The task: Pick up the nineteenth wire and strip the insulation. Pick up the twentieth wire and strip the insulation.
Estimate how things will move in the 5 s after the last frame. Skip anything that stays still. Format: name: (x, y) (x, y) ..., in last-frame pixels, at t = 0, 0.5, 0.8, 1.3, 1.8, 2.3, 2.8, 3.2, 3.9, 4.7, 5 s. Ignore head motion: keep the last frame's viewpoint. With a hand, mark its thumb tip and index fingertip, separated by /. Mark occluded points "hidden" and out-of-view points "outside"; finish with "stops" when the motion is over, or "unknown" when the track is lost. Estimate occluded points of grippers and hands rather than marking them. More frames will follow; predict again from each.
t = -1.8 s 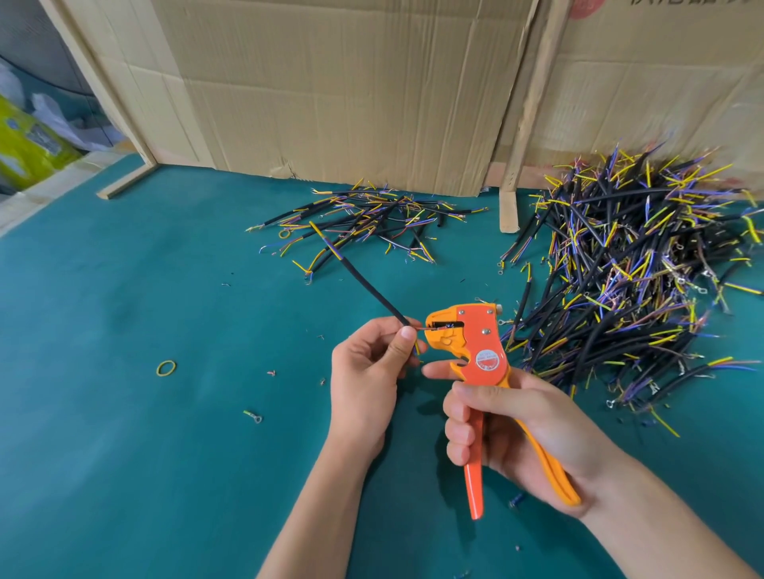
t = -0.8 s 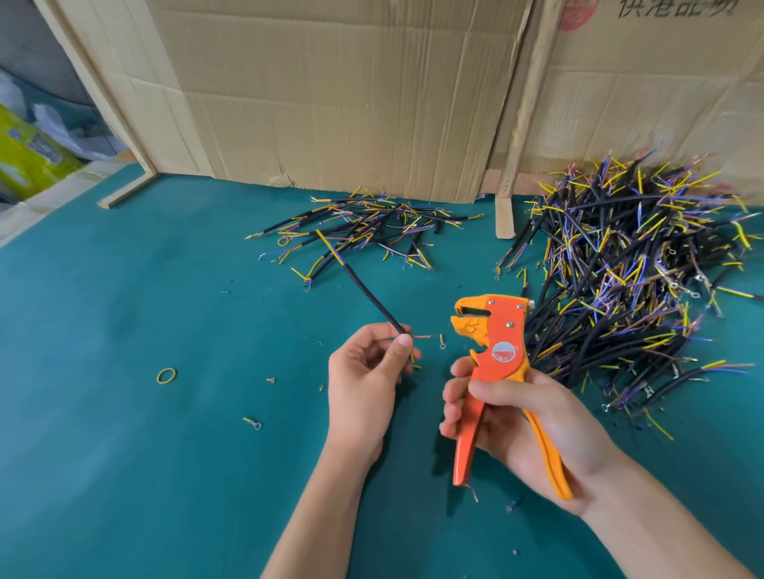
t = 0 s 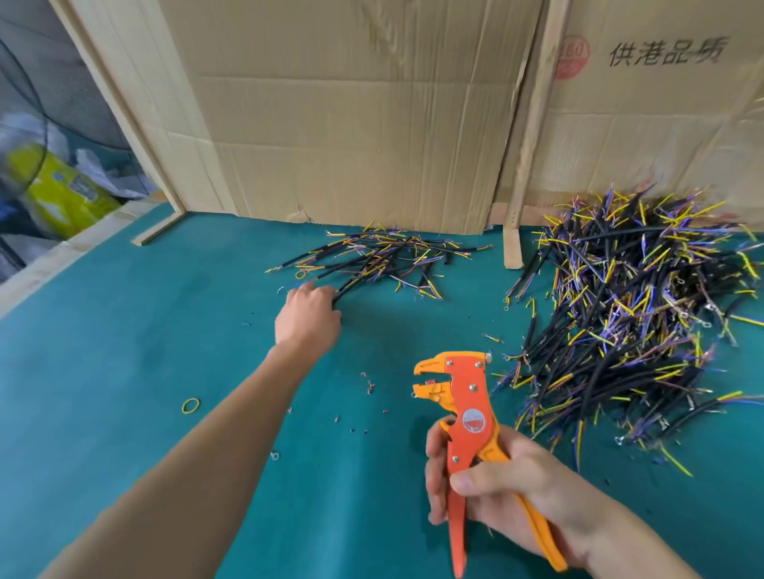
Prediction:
orange wire stripper: (474, 435) (475, 428) (478, 428) (512, 394) (496, 402) (485, 414) (484, 420) (489, 419) (495, 408) (502, 421) (503, 422)
black wire with coloured leads: (350, 284) (341, 284) (361, 307) (421, 408) (422, 418) (393, 403) (398, 406) (399, 407) (400, 416) stops
left hand: (328, 310)/(327, 301) (318, 274)/(316, 273) (371, 248)/(364, 251) (429, 389)/(435, 383) (437, 394)/(432, 381) (408, 381)/(407, 390) (416, 387)/(418, 392) (420, 386)/(420, 390) (410, 383)/(410, 394) (422, 409)/(429, 410) (423, 409)/(426, 407)
right hand: (447, 495)/(424, 457) (443, 479)/(419, 448) (445, 474)/(421, 444) (473, 427)/(453, 388) (459, 436)/(441, 386) (461, 443)/(433, 419) (453, 460)/(425, 433) (449, 426)/(427, 435) (463, 432)/(437, 419) (475, 446)/(451, 445) (472, 430)/(451, 446)

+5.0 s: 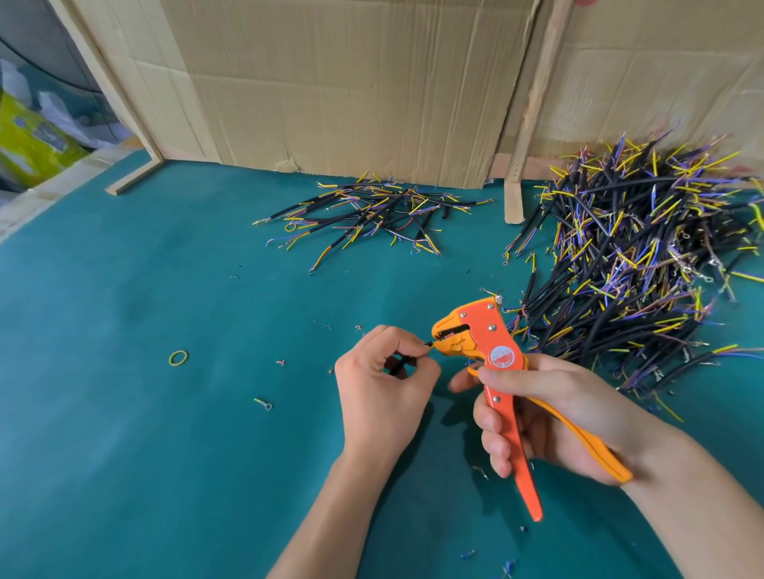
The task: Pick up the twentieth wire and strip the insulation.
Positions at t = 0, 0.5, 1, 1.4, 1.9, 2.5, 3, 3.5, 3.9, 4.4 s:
orange wire stripper: (504, 371) (510, 371) (509, 346) (502, 352) (502, 367) (498, 369) (519, 351) (493, 401) (471, 399) (470, 394)
black wire with coloured leads: (398, 367) (400, 366) (405, 365) (400, 363) (390, 361) (394, 365) (411, 386) hidden hidden hidden
black wire with coloured leads: (338, 241) (338, 241) (338, 241) (338, 241) (338, 241) (338, 241) (338, 241) (326, 238) (318, 237) (308, 303)
left hand: (419, 361)/(423, 358) (424, 363)/(426, 360) (428, 355)/(440, 346) (428, 348)/(434, 345) (410, 343)/(416, 337) (416, 348)/(423, 341) (420, 323)/(421, 324) (372, 246)/(369, 223) (291, 250)/(293, 258) (272, 257)/(272, 267)
right hand: (472, 379)/(449, 396) (482, 380)/(454, 397) (478, 373)/(457, 342) (473, 380)/(451, 349) (480, 399)/(446, 381) (455, 381)/(437, 383) (491, 388)/(458, 364) (449, 453)/(422, 410) (440, 447)/(419, 415) (440, 441)/(419, 415)

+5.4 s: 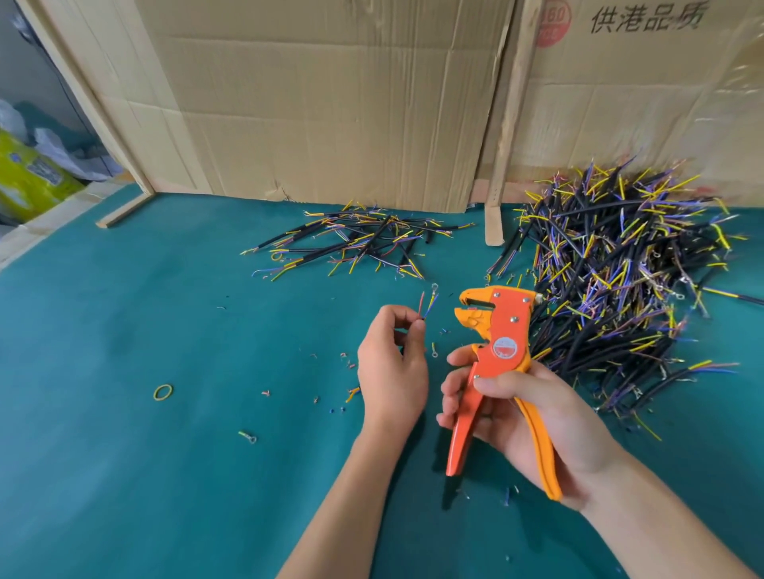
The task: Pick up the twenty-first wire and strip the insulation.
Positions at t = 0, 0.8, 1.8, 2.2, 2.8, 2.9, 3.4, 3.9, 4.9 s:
orange wire stripper: (504, 362) (521, 350) (541, 341) (536, 344) (527, 353) (525, 351) (504, 367) (510, 364) (519, 358)
black wire with coloured leads: (398, 346) (412, 341) (452, 345) (449, 358) (433, 383) (428, 381) (393, 352) (396, 354) (390, 362)
left hand: (414, 322)/(421, 327) (416, 346)/(409, 351) (445, 369)/(464, 341) (457, 343)/(456, 322) (450, 354)/(464, 321) (442, 348)/(451, 317) (406, 335)/(429, 312) (410, 338)/(429, 312) (400, 341)/(422, 329)
right hand: (469, 389)/(443, 363) (478, 387)/(458, 333) (505, 363)/(481, 312) (504, 364)/(470, 326) (496, 371)/(463, 338) (498, 373)/(465, 336) (478, 382)/(446, 364) (472, 372)/(445, 369) (484, 380)/(458, 366)

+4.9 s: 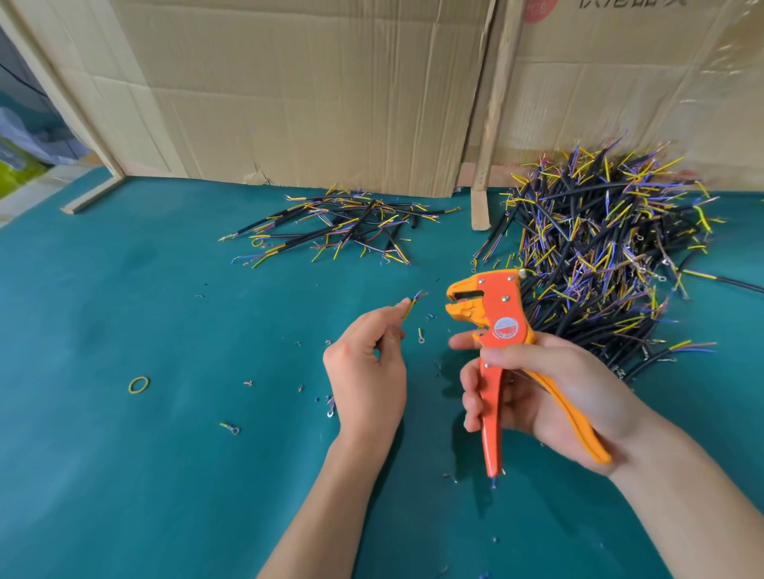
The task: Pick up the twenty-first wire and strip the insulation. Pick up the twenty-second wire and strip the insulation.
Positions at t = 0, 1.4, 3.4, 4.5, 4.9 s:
orange wire stripper: (506, 341) (507, 345) (501, 364) (537, 331) (545, 347)
black wire with coloured leads: (376, 349) (389, 336) hidden hidden hidden
black wire with coloured leads: hidden hidden (394, 229) (410, 346) (430, 362)
left hand: (385, 326)/(408, 314) (405, 334)/(427, 320) (403, 254)/(410, 237) (432, 309)/(436, 312) (460, 337)/(475, 339)
right hand: (471, 364)/(445, 351) (474, 354)/(443, 353) (451, 411)/(431, 371) (496, 349)/(479, 325) (507, 363)/(481, 325)

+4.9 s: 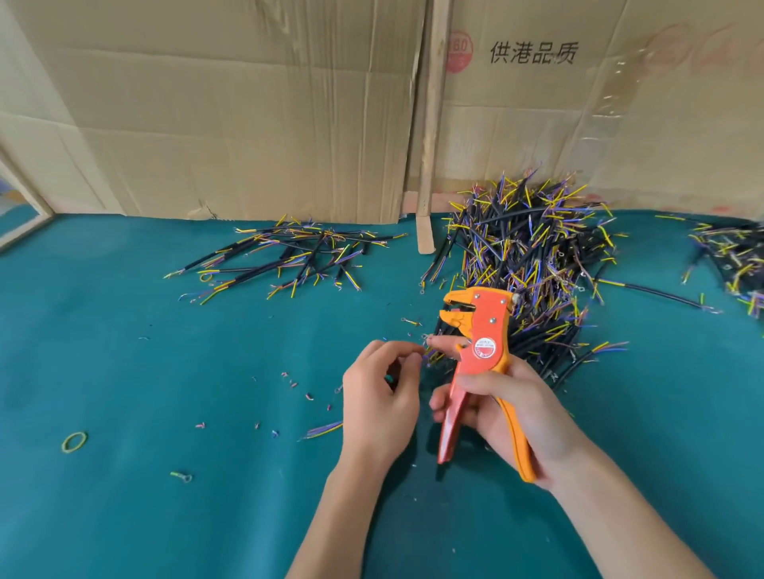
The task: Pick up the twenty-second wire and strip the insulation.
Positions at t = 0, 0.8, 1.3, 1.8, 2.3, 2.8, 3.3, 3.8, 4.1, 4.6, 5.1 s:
orange wire stripper: (483, 361) (463, 383) (478, 381) (481, 378) (490, 364) (453, 392) (472, 386) (485, 378) (487, 381) (451, 398) (460, 391)
black wire with coloured leads: (384, 384) (369, 373) (368, 379) (373, 374) (361, 373) (364, 377) (372, 376) (384, 361) (444, 303) (439, 310) (439, 310)
black wire with coloured leads: hidden hidden hidden hidden (308, 259) (308, 259) (308, 259) (308, 259) (308, 259) (317, 259) (274, 264)
left hand: (411, 357)/(424, 358) (383, 342)/(396, 337) (398, 347)/(409, 345) (402, 342)/(410, 338) (379, 332)/(391, 333) (384, 332)/(394, 343) (394, 337)/(403, 345) (386, 352)/(403, 330) (449, 266)/(448, 261) (303, 302)/(301, 301) (241, 282)/(261, 271)
right hand: (451, 379)/(427, 345) (437, 406)/(415, 388) (442, 394)/(420, 395) (441, 370)/(417, 383) (469, 388)/(443, 353) (408, 408)/(397, 381) (418, 380)/(455, 414) (444, 409)/(436, 381) (460, 418)/(431, 383) (412, 440)/(400, 413) (422, 429)/(409, 401)

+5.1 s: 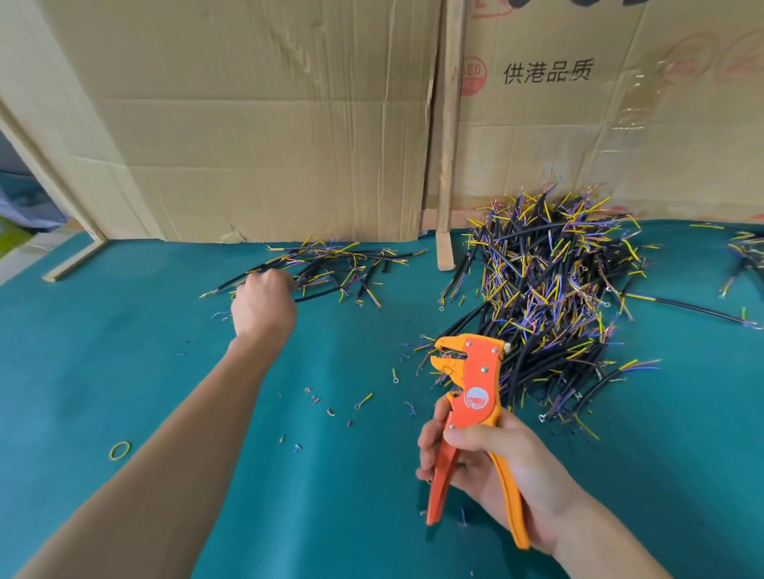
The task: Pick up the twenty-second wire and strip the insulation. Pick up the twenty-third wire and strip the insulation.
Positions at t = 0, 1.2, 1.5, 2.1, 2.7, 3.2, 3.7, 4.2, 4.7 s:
orange wire stripper: (475, 411) (499, 397) (526, 383) (515, 387) (491, 405) (504, 414) (507, 404) (502, 395) (467, 419)
black wire with coloured leads: (298, 284) (413, 444) (425, 459) (422, 431) (392, 422) (383, 426) (388, 425) (381, 422) (378, 427)
left hand: (269, 301)/(287, 290) (376, 514)/(387, 517) (392, 523)/(397, 516) (441, 381)/(459, 371) (405, 370)/(417, 369) (402, 374)/(416, 372) (410, 373)/(422, 370) (402, 369)/(401, 369) (402, 380)/(401, 383)
right hand: (437, 448)/(425, 419) (462, 422)/(437, 390) (488, 403)/(458, 370) (479, 407)/(453, 369) (461, 425)/(433, 412) (471, 450)/(449, 431) (459, 412)/(450, 417) (481, 424)/(458, 396) (438, 434)/(407, 396)

